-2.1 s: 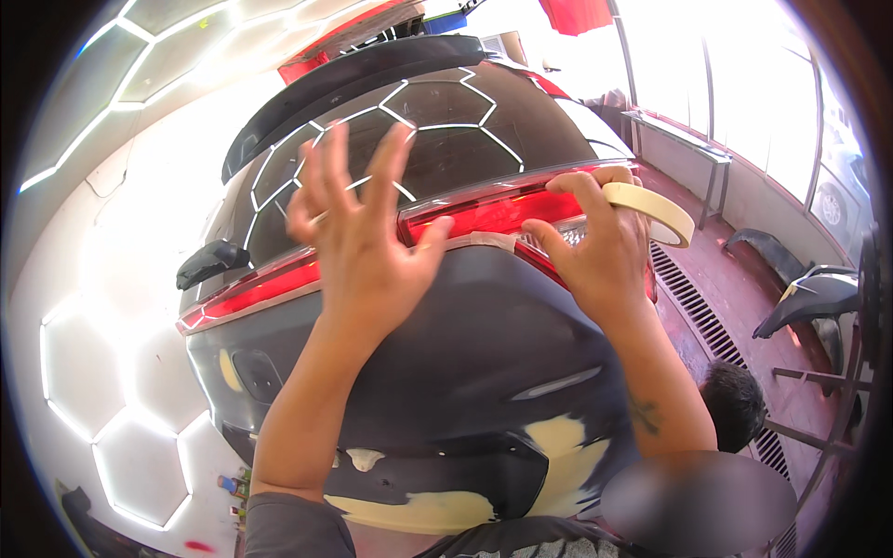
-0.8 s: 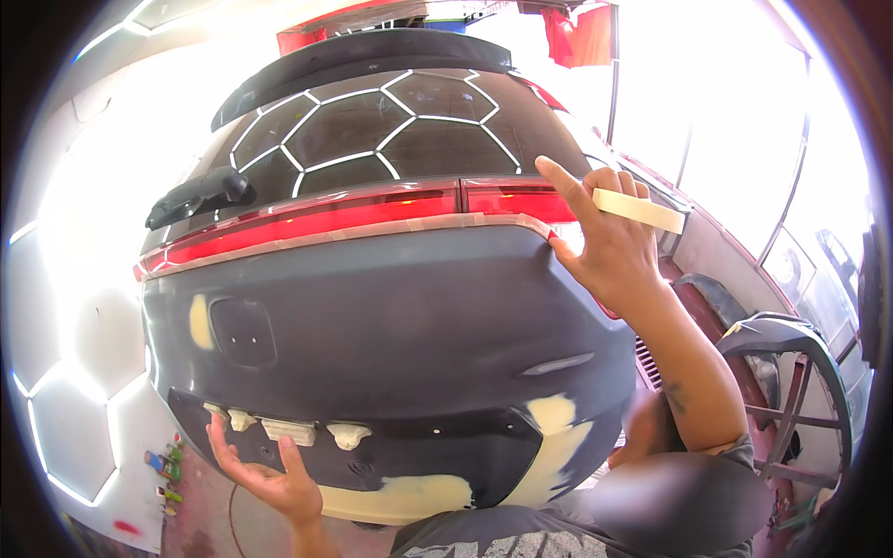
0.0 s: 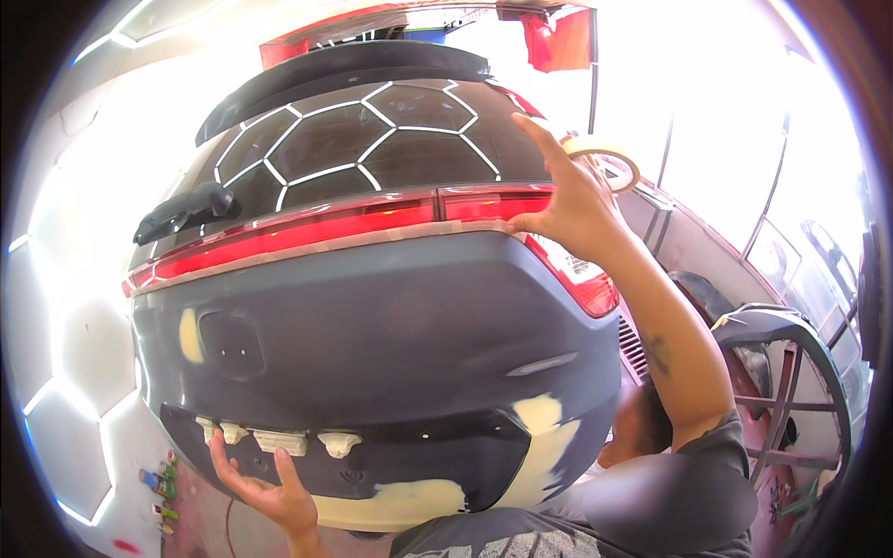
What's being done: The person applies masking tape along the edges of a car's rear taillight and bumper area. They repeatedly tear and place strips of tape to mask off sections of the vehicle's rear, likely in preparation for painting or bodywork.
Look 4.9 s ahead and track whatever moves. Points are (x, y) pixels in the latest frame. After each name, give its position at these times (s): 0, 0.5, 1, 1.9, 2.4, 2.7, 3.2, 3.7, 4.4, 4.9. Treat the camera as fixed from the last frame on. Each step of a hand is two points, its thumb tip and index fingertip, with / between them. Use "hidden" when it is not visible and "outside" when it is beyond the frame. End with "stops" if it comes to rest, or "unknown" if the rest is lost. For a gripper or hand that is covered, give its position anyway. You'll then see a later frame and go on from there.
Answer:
cream masking tape roll: (600, 166) (616, 197) (610, 223) (537, 385) (541, 395) (533, 401) (534, 411) (544, 406) (597, 360) (678, 286)
short masking tape strip: hidden hidden hidden hidden hidden hidden hidden hidden (555, 365) (550, 251)
left hand: (272, 454)/(212, 438) (268, 455)/(204, 438) (294, 447)/(224, 424) (460, 445)/(449, 432) (514, 441)/(521, 398) (505, 445)/(504, 416) (493, 435)/(496, 423) (505, 433)/(504, 415) (533, 361)/(520, 360) (524, 237)/(525, 218)
right hand: (511, 230)/(517, 122) (513, 232)/(553, 147) (527, 241)/(537, 164) (526, 430)/(576, 324) (523, 448)/(530, 360) (507, 449)/(512, 378) (519, 462)/(504, 388) (542, 449)/(554, 373) (588, 348)/(593, 313) (619, 268)/(620, 257)

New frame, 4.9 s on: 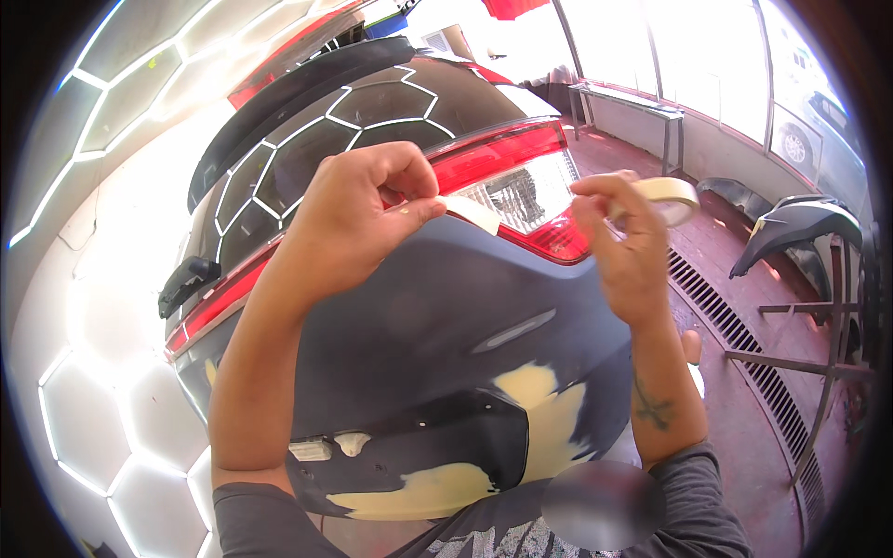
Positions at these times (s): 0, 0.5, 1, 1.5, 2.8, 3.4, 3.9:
cream masking tape roll: (659, 204) (590, 192) (576, 227) (570, 234) (565, 215) (565, 220) (559, 227)
short masking tape strip: (470, 212) (475, 211) (462, 225) (457, 229) stops
left hand: (434, 209)/(426, 189) (448, 204)/(451, 188) (431, 222)/(439, 212) (421, 226)/(426, 217) (419, 210)/(424, 204) (427, 217)/(430, 204) (424, 220)/(430, 211)
right hand: (571, 203)/(573, 188) (499, 221)/(507, 215) (487, 239)/(496, 234) (483, 250)/(495, 249) (479, 233)/(491, 232) (483, 236)/(491, 232) (477, 241)/(492, 241)

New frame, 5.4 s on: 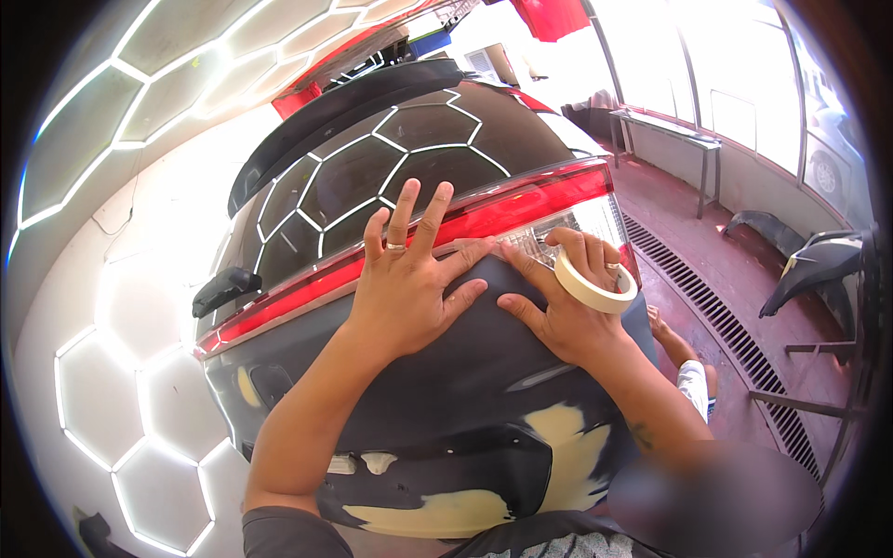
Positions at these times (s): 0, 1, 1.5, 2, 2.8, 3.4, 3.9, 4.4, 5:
cream masking tape roll: (596, 280) (552, 197) (558, 185) (687, 349) (627, 416) (614, 426) (594, 442) (586, 447) (633, 395)
left hand: (478, 281)/(483, 242) (366, 469)/(337, 449) (346, 475)/(320, 457) (344, 477)/(323, 465) (605, 460)/(603, 414) (587, 465)/(581, 431) (556, 452)/(554, 447) (550, 478)/(541, 464) (563, 403)/(548, 402)
right hand: (509, 296)/(518, 250) (511, 227)/(433, 166) (519, 236)/(447, 159) (645, 373)/(697, 279) (600, 456)/(658, 395) (583, 468)/(607, 424) (573, 484)/(571, 449) (581, 499)/(579, 454) (619, 389)/(627, 340)

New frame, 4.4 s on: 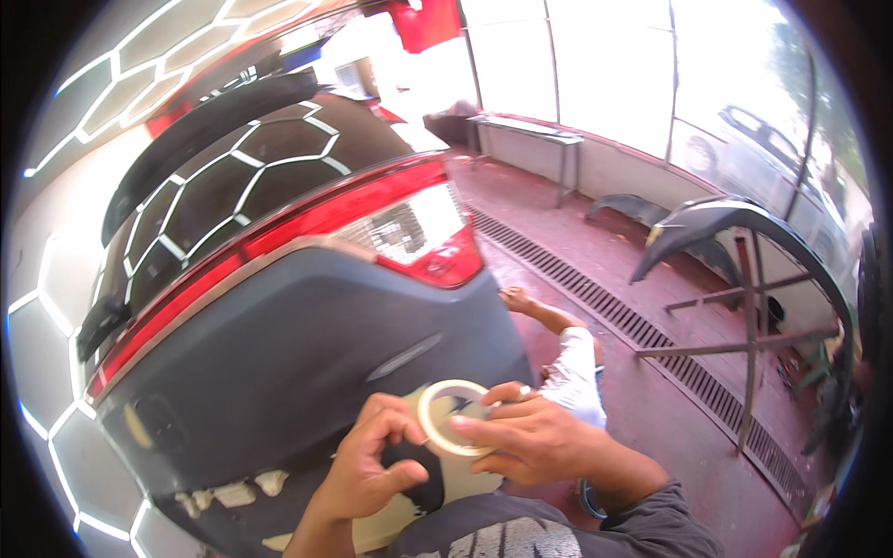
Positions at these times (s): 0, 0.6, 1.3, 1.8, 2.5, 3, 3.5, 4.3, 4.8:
cream masking tape roll: (458, 417) (489, 356) (547, 266) (498, 253) (484, 288) (481, 280) stops
short masking tape strip: hidden (445, 375) (399, 260) (400, 260) (386, 273) stops
left hand: (432, 456)/(419, 443) (421, 378)/(406, 379) (365, 258)/(358, 229) (370, 256)/(368, 246) (345, 279)/(355, 268) (343, 274)/(352, 261) stops
right hand: (472, 471)/(448, 422) (474, 354)/(469, 304) (476, 269)/(476, 252) (418, 273)/(422, 269) (414, 297)/(415, 291) (411, 294)/(417, 291) (406, 293)/(414, 290) (403, 295)/(413, 291) (401, 301)/(410, 291)

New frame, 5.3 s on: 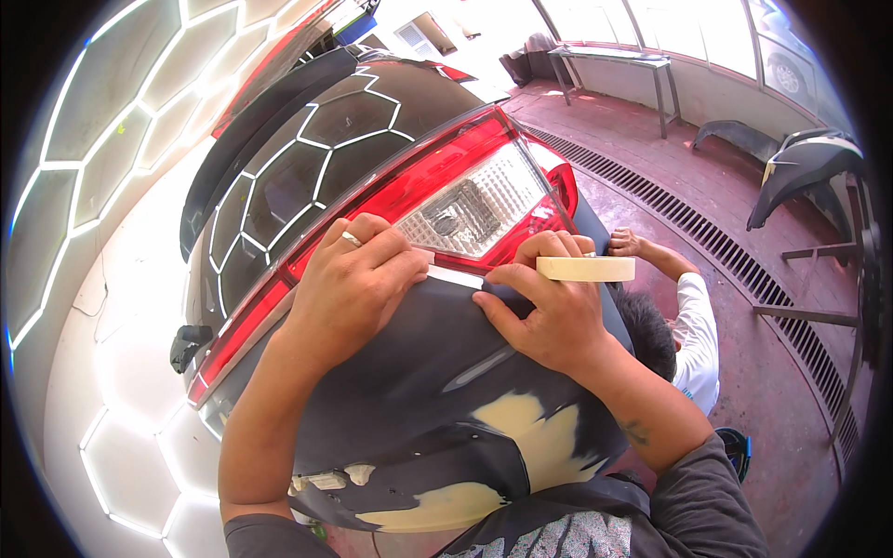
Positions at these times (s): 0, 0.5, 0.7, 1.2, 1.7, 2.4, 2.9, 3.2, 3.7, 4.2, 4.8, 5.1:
cream masking tape roll: (585, 269) (576, 270) (573, 270) (576, 265) (580, 255) (570, 278) (599, 286) (613, 268) (567, 223) (462, 164) (482, 177) (595, 226)
short masking tape strip: (455, 278) (449, 272) (447, 270) (449, 269) (459, 265) (460, 256) (465, 263) stops
left hand: (412, 275)/(420, 264) (410, 275)/(417, 262) (411, 272)/(416, 259) (416, 267)/(419, 257) (426, 257)/(424, 249) (318, 314)/(293, 308) (316, 473)/(300, 470) (328, 483)/(313, 479) (333, 483)/(314, 477) (334, 482)/(313, 473) (326, 490)/(304, 482) (321, 487)/(300, 477)
right hand: (484, 299)/(500, 288) (481, 287)/(491, 287) (480, 286)/(490, 285) (485, 281)/(494, 285) (490, 272)/(502, 275) (474, 316)/(471, 260) (502, 324)/(500, 257) (512, 290)/(511, 237) (508, 254)/(435, 197) (443, 223)/(337, 173) (464, 239)/(364, 187) (542, 257)/(462, 193)

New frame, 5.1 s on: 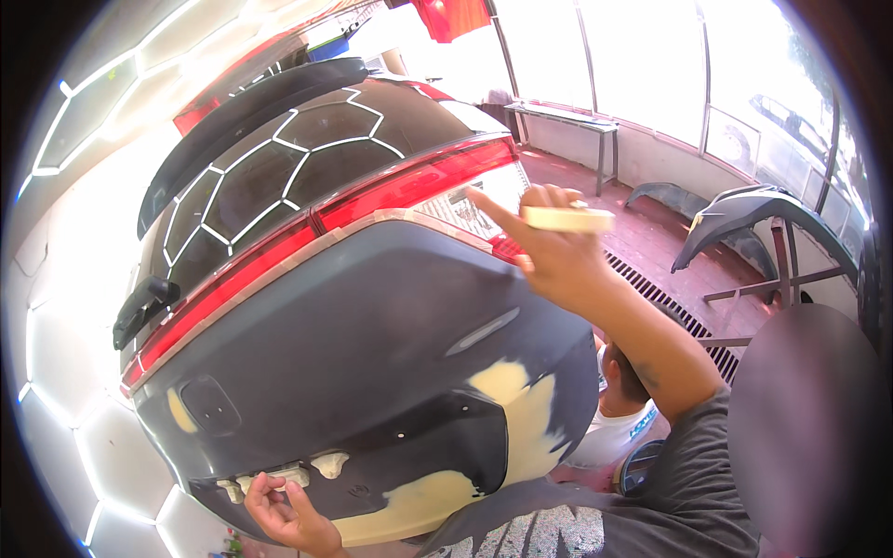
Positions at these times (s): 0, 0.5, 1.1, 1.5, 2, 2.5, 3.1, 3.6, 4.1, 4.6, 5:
cream masking tape roll: (567, 220) (559, 359) (548, 364) (537, 369) (530, 384) (546, 381) (572, 335) (625, 242) (579, 236) (573, 234) (576, 265)
short masking tape strip: hidden hidden hidden hidden hidden hidden (535, 372) (487, 245) (497, 254) (493, 255) (489, 264)
left hand: (281, 486)/(257, 474) (466, 437)/(456, 420) (530, 413)/(527, 369) (521, 417)/(507, 390) (501, 407)/(497, 390) (508, 415)/(498, 409) (520, 372)/(508, 374) (460, 255)/(458, 232) (477, 252)/(482, 227) (475, 251)/(481, 228) (464, 263)/(476, 254)
right hand: (519, 249)/(475, 185) (556, 398)/(607, 300) (532, 412)/(570, 345) (522, 416)/(532, 363) (524, 432)/(519, 388) (550, 419)/(536, 384) (555, 345)/(546, 305) (559, 253)/(559, 233) (514, 265)/(514, 251) (509, 265)/(512, 256) (507, 280)/(512, 275)

